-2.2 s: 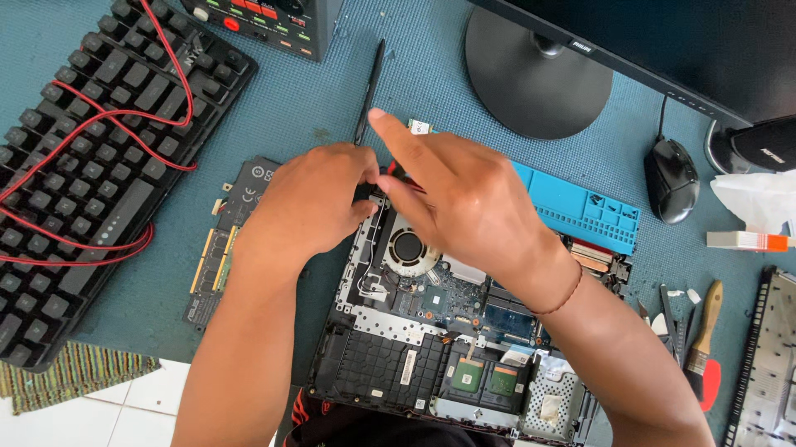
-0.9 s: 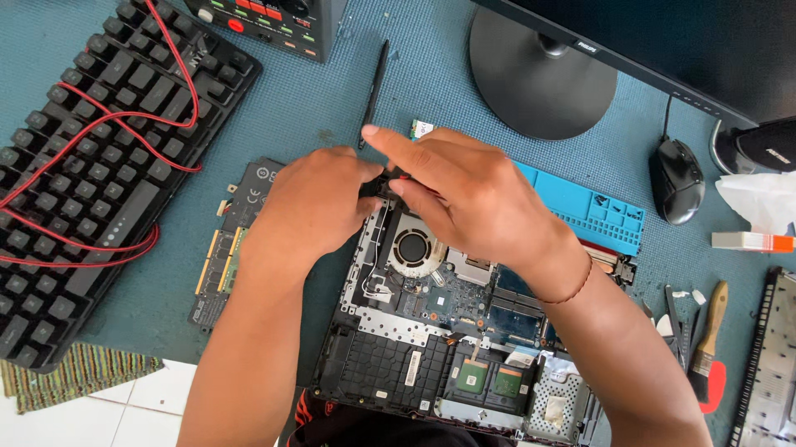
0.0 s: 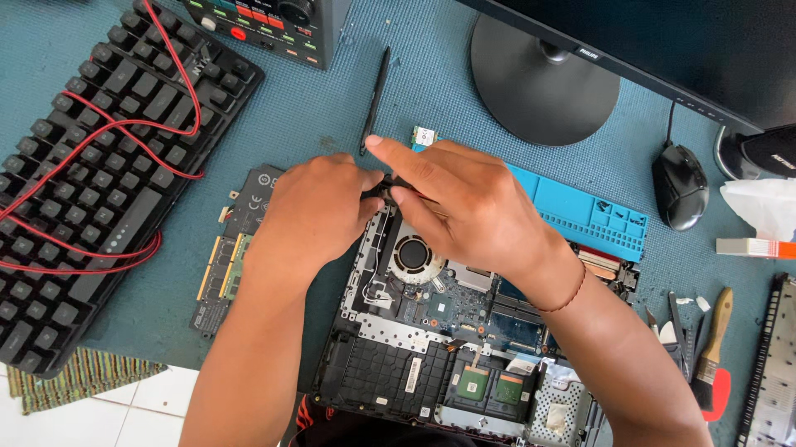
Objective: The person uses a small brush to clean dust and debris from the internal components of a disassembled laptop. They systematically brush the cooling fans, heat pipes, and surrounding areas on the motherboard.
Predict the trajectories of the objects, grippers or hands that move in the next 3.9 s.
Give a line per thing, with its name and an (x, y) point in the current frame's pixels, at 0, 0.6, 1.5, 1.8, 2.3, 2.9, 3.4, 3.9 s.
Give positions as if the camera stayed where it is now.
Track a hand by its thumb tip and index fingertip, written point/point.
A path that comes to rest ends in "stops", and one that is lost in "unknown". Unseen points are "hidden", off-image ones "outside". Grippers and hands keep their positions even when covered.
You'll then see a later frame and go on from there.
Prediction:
black and red screwdriver: (397, 181) (392, 184) (399, 193) (386, 191) (380, 195) (398, 192) (383, 194) (381, 194)
left hand: (376, 201)/(378, 180) (379, 201)/(377, 179) (376, 203)/(375, 183) (381, 200)/(369, 181) (376, 198)/(361, 184) (378, 204)/(378, 182) (376, 202)/(365, 190) (382, 204)/(365, 188)
right hand: (399, 182)/(381, 145) (387, 189)/(377, 152) (407, 189)/(380, 151) (389, 193)/(377, 158) (384, 197)/(371, 162) (398, 197)/(385, 150) (387, 202)/(376, 160) (386, 197)/(373, 161)

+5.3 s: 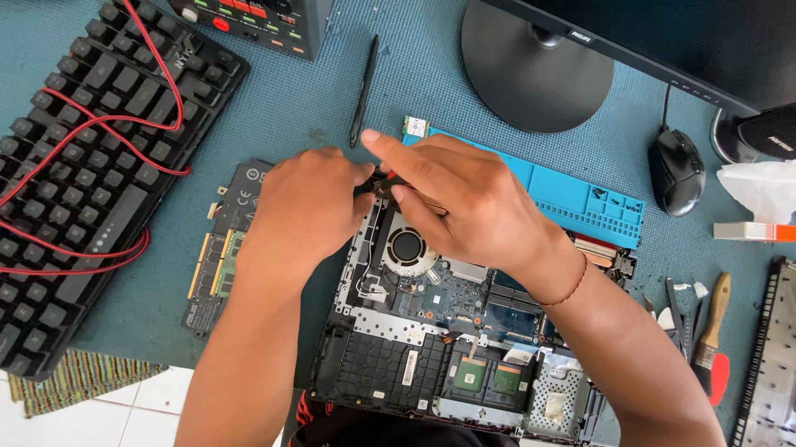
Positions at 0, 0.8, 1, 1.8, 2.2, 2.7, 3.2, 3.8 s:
black and red screwdriver: (392, 179) (381, 174) (387, 181) (385, 176) (382, 175) (378, 173) (371, 176) hidden
right hand: (403, 178)/(379, 140) (380, 181)/(372, 142) (385, 181)/(362, 139) (392, 175)/(366, 133) (365, 185)/(352, 141) (369, 180)/(366, 138) (369, 179)/(357, 147) (371, 166)/(363, 131)

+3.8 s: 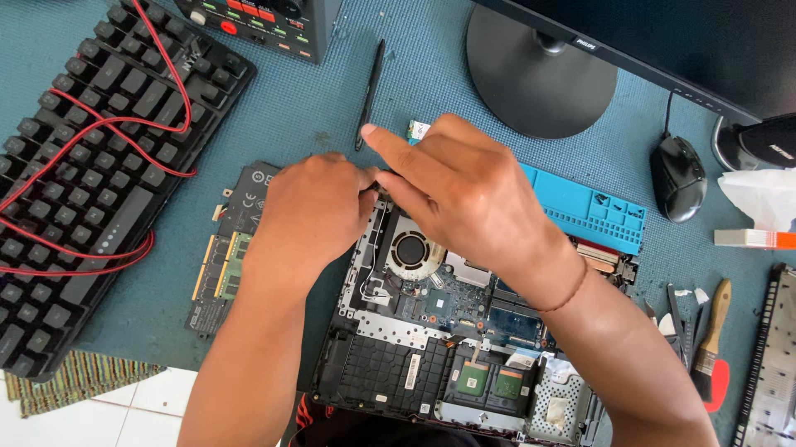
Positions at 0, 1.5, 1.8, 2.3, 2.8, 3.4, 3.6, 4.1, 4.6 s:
left hand: (369, 192)/(368, 186) (369, 192)/(367, 177) (368, 191)/(363, 192) (371, 190)/(372, 177) (370, 191)/(356, 193) (370, 193)/(373, 175) (368, 191)/(364, 191) (366, 186)/(349, 198) (367, 190)/(346, 202)
right hand: (378, 170)/(372, 136) (393, 178)/(368, 129) (377, 176)/(381, 131) (383, 182)/(373, 134) (393, 184)/(370, 135) (388, 179)/(377, 134) (381, 170)/(382, 155) (366, 188)/(415, 168) (373, 182)/(428, 158)

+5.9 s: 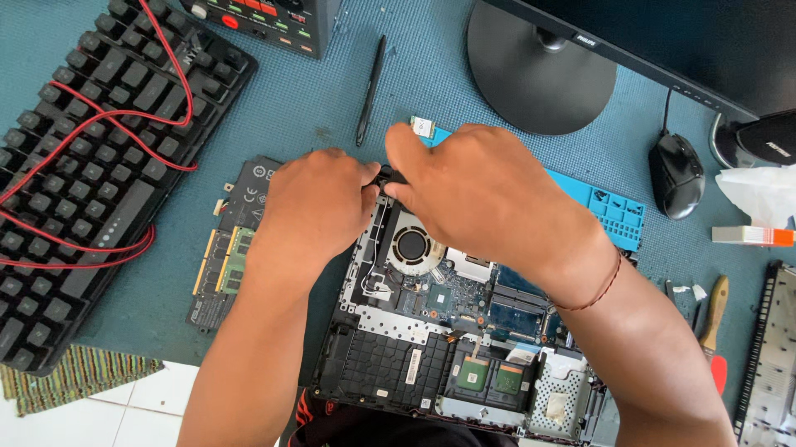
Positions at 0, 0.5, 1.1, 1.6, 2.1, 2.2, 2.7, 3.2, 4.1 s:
black and red screwdriver: (394, 176) (391, 178) (609, 251) (608, 299) (583, 322) (582, 319) (587, 326) (586, 331) (558, 332)
left hand: (368, 187)/(373, 171) (379, 185)/(372, 180) (388, 188)/(376, 172) (448, 224)/(438, 193) (544, 320)/(543, 315) (548, 313)/(543, 311) (557, 320)/(549, 320) (565, 325)/(556, 324) (546, 293)/(544, 290)
right hand: (394, 190)/(425, 164) (382, 188)/(414, 168) (622, 258)/(628, 244) (620, 312)/(635, 318) (605, 338)/(613, 341) (600, 334)/(609, 340) (608, 342)/(612, 346) (596, 342)/(601, 345) (581, 360)/(570, 353)

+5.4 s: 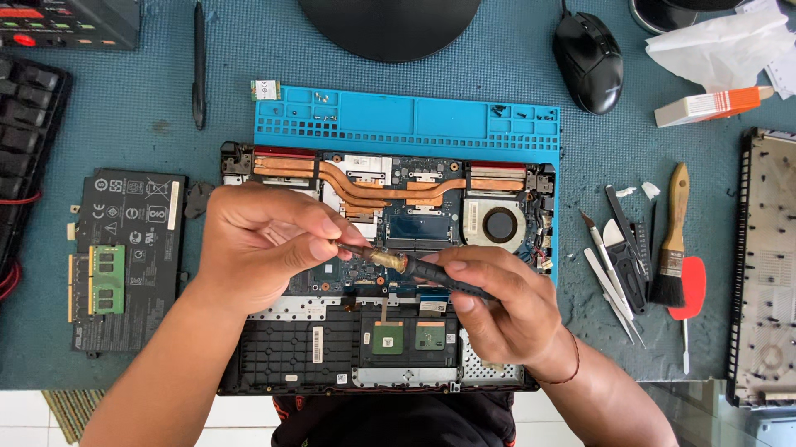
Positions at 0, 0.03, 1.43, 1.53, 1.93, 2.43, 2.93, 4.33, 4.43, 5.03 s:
black and red screwdriver: (420, 268) (421, 268) (512, 234) (584, 222) (664, 250) (650, 258) (613, 249) (591, 248) stops
left hand: (332, 251)/(332, 236) (332, 251)/(333, 237) (383, 272)/(375, 208) (389, 267)/(393, 206) (472, 275)/(446, 263) (537, 270)/(528, 258) (527, 276)/(524, 258) (516, 290)/(535, 261) stops
right hand: (462, 296)/(456, 269) (462, 295)/(457, 269) (537, 255)/(550, 226) (614, 233)/(644, 222) (683, 255)/(720, 238) (662, 260)/(683, 237) (621, 257)/(627, 228) (583, 248)/(601, 243) (569, 248)/(609, 247) (588, 258)/(601, 249)

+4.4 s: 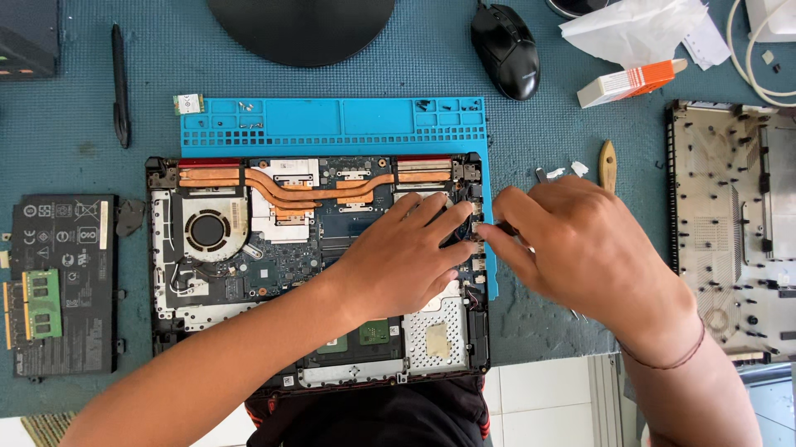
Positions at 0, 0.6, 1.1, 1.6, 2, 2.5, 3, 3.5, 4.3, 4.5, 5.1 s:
black and red screwdriver: (504, 228) (501, 230) (505, 228) (505, 232) (514, 229) (505, 234) (507, 229) (504, 231) (539, 215) (484, 232) (360, 216)
left hand: (451, 275)/(469, 245) (451, 271)/(469, 246) (450, 272)/(470, 245) (458, 279)/(470, 245) (458, 279)/(467, 246) (455, 277)/(469, 244) (455, 277)/(471, 245) (455, 279)/(472, 244) (416, 288)/(434, 237) (396, 270)/(395, 201) (317, 234)/(335, 215)
right hand: (484, 230)/(519, 225) (501, 237)/(512, 228) (498, 235)/(509, 217) (496, 243)/(512, 218) (487, 236)/(542, 221) (485, 235)/(529, 231) (491, 235)/(525, 219) (491, 241)/(523, 223) (529, 213)/(540, 203) (492, 217)/(496, 215) (380, 198)/(396, 220)

